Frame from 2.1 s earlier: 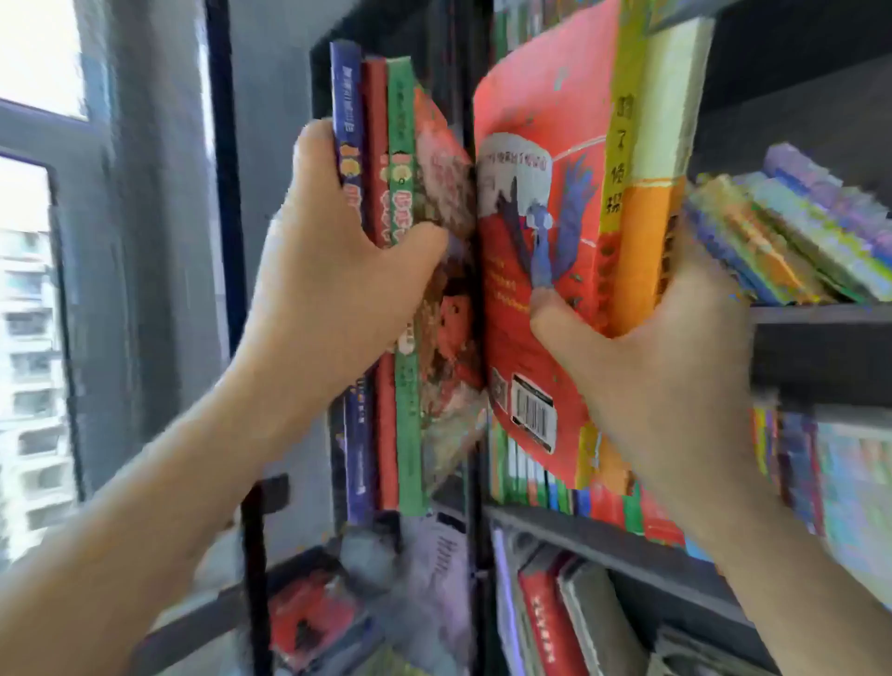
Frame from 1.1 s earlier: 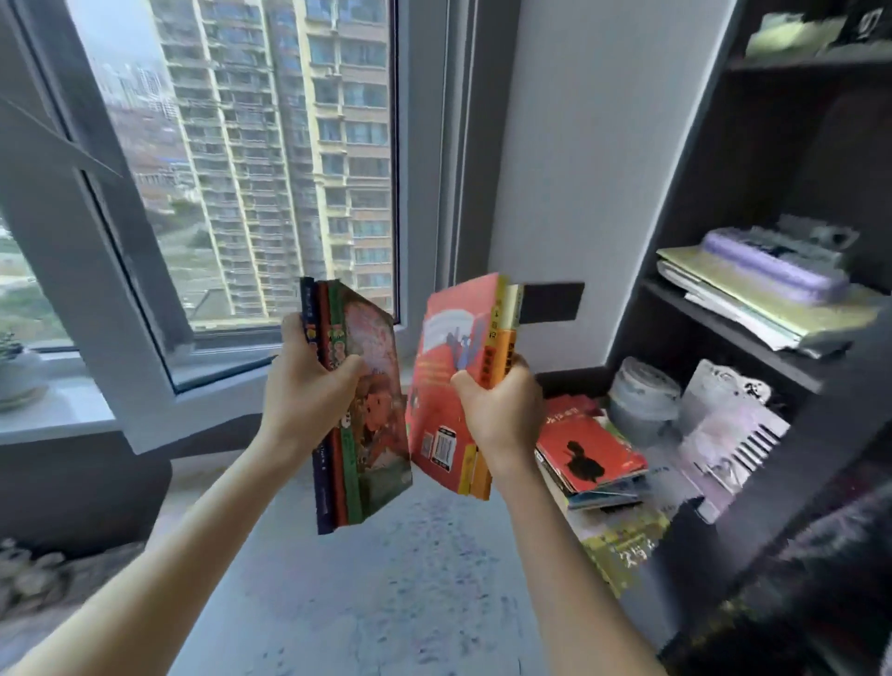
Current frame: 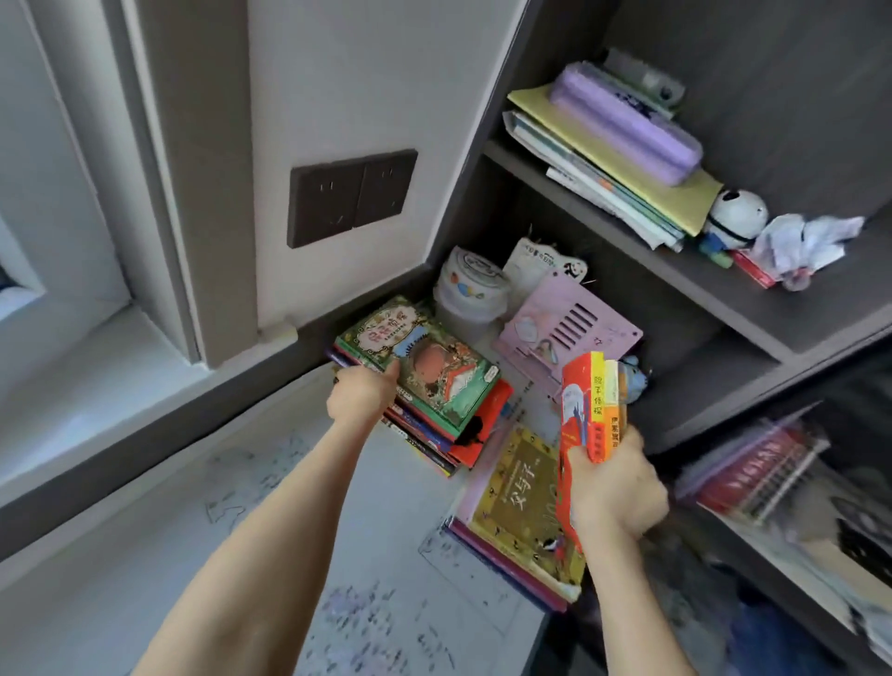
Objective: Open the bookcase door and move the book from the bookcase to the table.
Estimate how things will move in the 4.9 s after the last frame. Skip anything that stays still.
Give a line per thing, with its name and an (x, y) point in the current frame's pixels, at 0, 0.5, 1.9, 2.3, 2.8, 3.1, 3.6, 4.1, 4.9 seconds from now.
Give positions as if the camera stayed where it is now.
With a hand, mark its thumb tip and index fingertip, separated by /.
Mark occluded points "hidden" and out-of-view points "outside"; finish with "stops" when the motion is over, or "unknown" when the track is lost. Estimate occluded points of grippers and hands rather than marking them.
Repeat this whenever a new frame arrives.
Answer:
bunch of books with green cartoon cover: (418, 368) (419, 368) (599, 585) stops
bunch of red and orange books: (591, 432) (579, 481) hidden (512, 482) stops
left hand: (399, 355)/(369, 394) (368, 361)/(359, 385) unknown
right hand: (579, 444)/(618, 447) (576, 440)/(580, 423) unknown

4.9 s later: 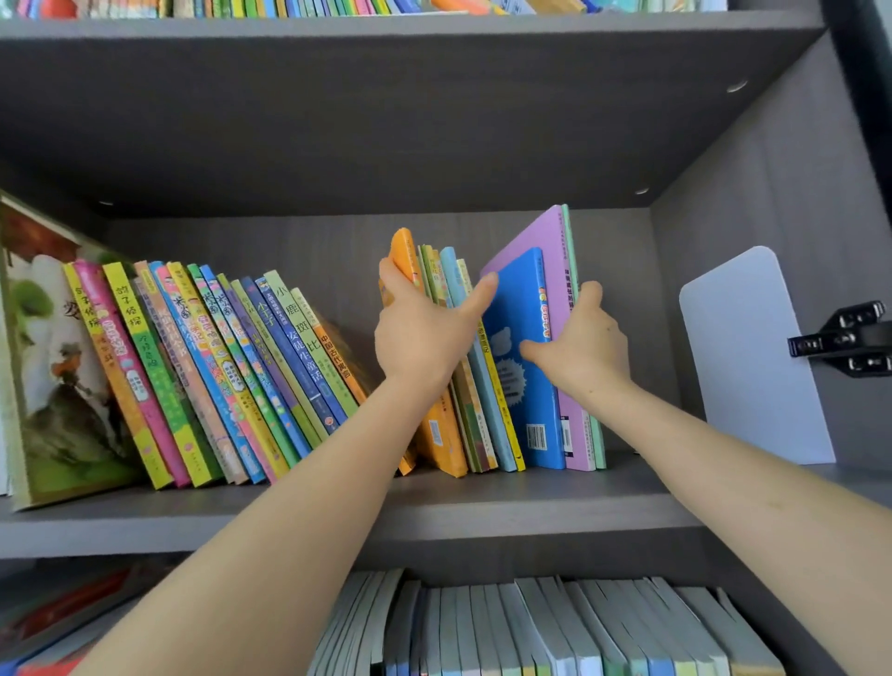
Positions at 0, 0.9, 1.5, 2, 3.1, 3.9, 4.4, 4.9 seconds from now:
bunch of books with blue Robinson Crusoe cover: (457, 360) (456, 359) (484, 349) (508, 322) hidden hidden hidden hidden
bunch of blue, purple and mint books: (546, 342) (576, 333) (583, 334) (581, 323) hidden hidden hidden hidden
left hand: (484, 274)/(394, 254) (462, 292)/(368, 274) (511, 311)/(420, 240) (516, 278)/(456, 212) unknown
right hand: (520, 340)/(564, 304) (549, 313)/(596, 287) (561, 307)/(605, 283) (558, 309)/(600, 285) unknown

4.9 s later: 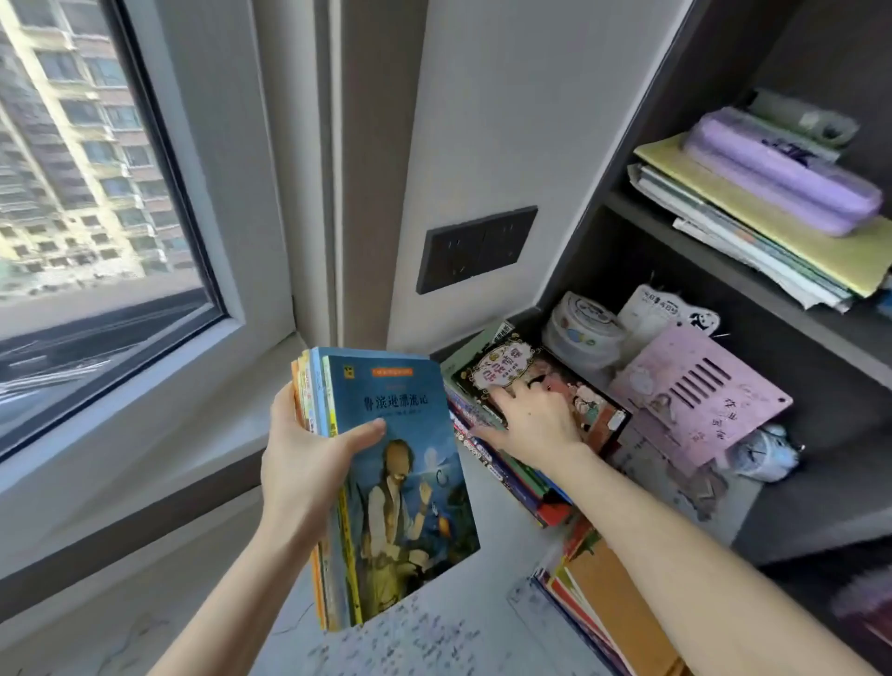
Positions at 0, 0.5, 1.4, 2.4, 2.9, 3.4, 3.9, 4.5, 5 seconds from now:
bunch of books with blue Robinson Crusoe cover: (387, 481) (537, 396) (538, 406) stops
bunch of blue, purple and mint books: (541, 397) (541, 490) (541, 490) hidden hidden hidden hidden hidden hidden
left hand: (385, 420)/(322, 375) (523, 350)/(466, 354) (570, 361)/(542, 390) unknown
right hand: (477, 446)/(500, 406) (643, 306)/(634, 319) (599, 423)/(579, 423) unknown

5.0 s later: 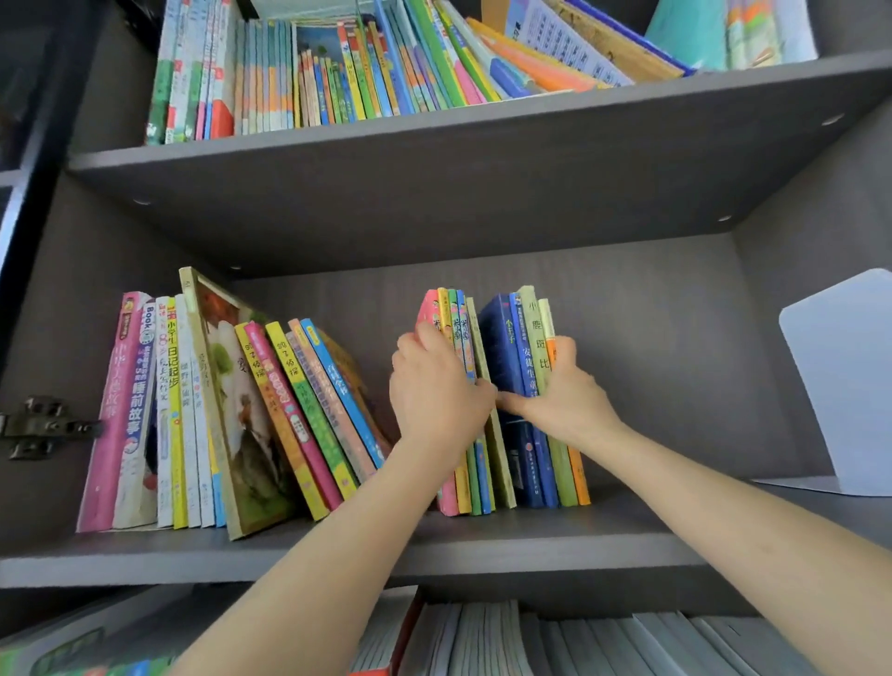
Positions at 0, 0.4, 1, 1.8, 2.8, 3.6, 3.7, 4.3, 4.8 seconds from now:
bunch of navy and pale green books: (532, 397) (534, 398) (564, 392) hidden hidden hidden hidden hidden hidden
left hand: (484, 372)/(435, 334) (499, 361)/(417, 327) (460, 358)/(415, 354) unknown
right hand: (494, 392)/(537, 350) (497, 391)/(535, 362) (517, 381)/(558, 359) unknown

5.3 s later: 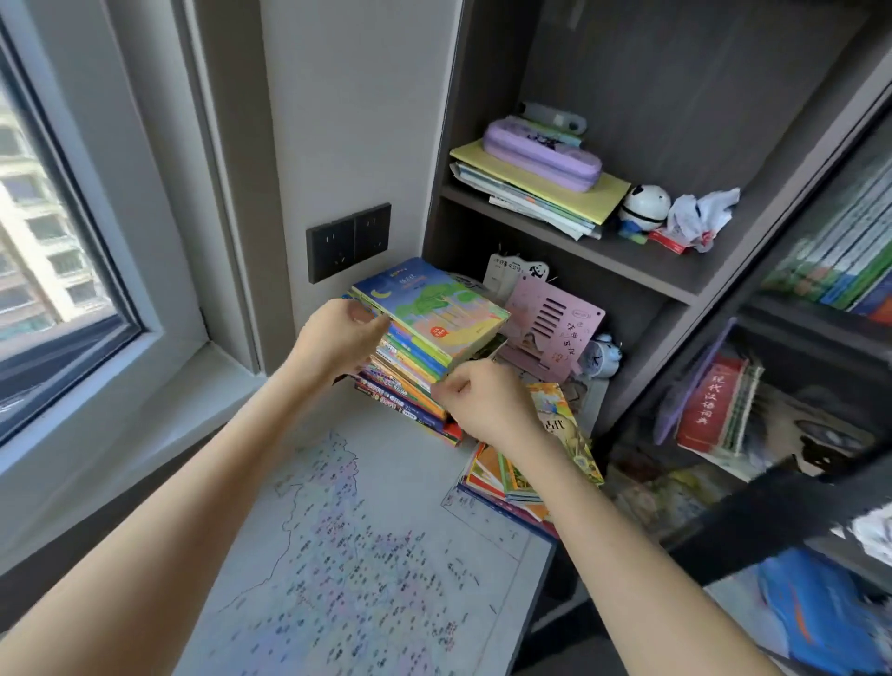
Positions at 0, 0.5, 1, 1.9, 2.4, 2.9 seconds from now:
left hand: (385, 315)/(384, 332) outside unknown
right hand: (433, 382)/(443, 397) outside unknown

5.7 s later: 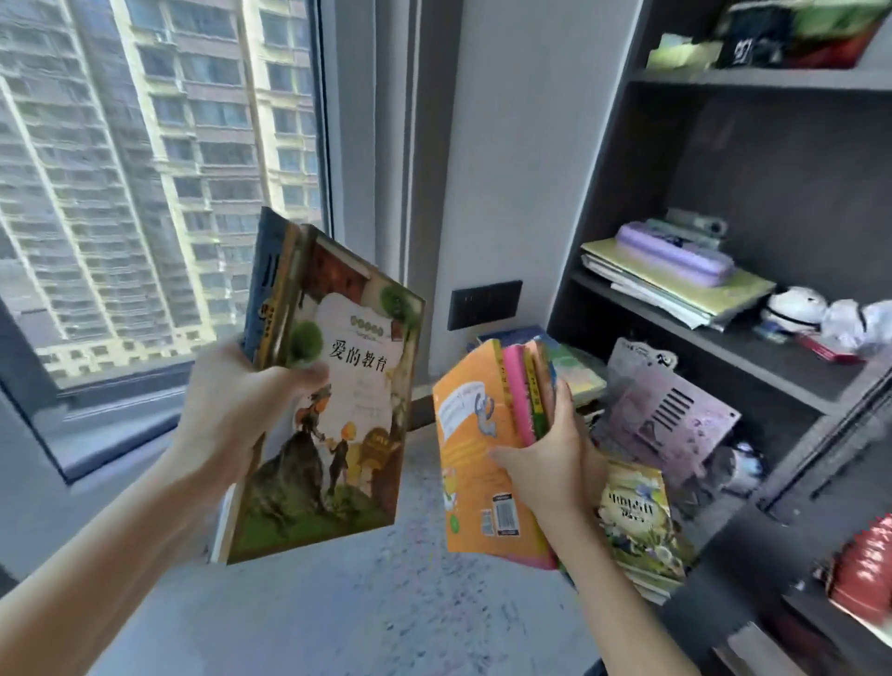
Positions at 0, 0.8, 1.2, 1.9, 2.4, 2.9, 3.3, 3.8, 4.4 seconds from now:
bunch of books with olive illustrated cover: (328, 390) (547, 359) (543, 362) (547, 355) (547, 352) (570, 380) (570, 380) (570, 380) hidden
bunch of orange, pink and blue books: (502, 453) (661, 437) (671, 434) (658, 496) (642, 486) (636, 498) (636, 498) (636, 498) hidden
left hand: (334, 367)/(301, 360) (521, 335)/(503, 349) (527, 351)/(502, 362) (532, 360)/(504, 361) (529, 359)/(500, 365) (557, 342)/(543, 360) outside unknown
right hand: (488, 436)/(560, 372) (639, 416)/(733, 381) (645, 408)/(698, 357) (591, 467)/(621, 434) (559, 465)/(594, 436) (506, 408)/(509, 404) (885, 649)/(829, 641) unknown

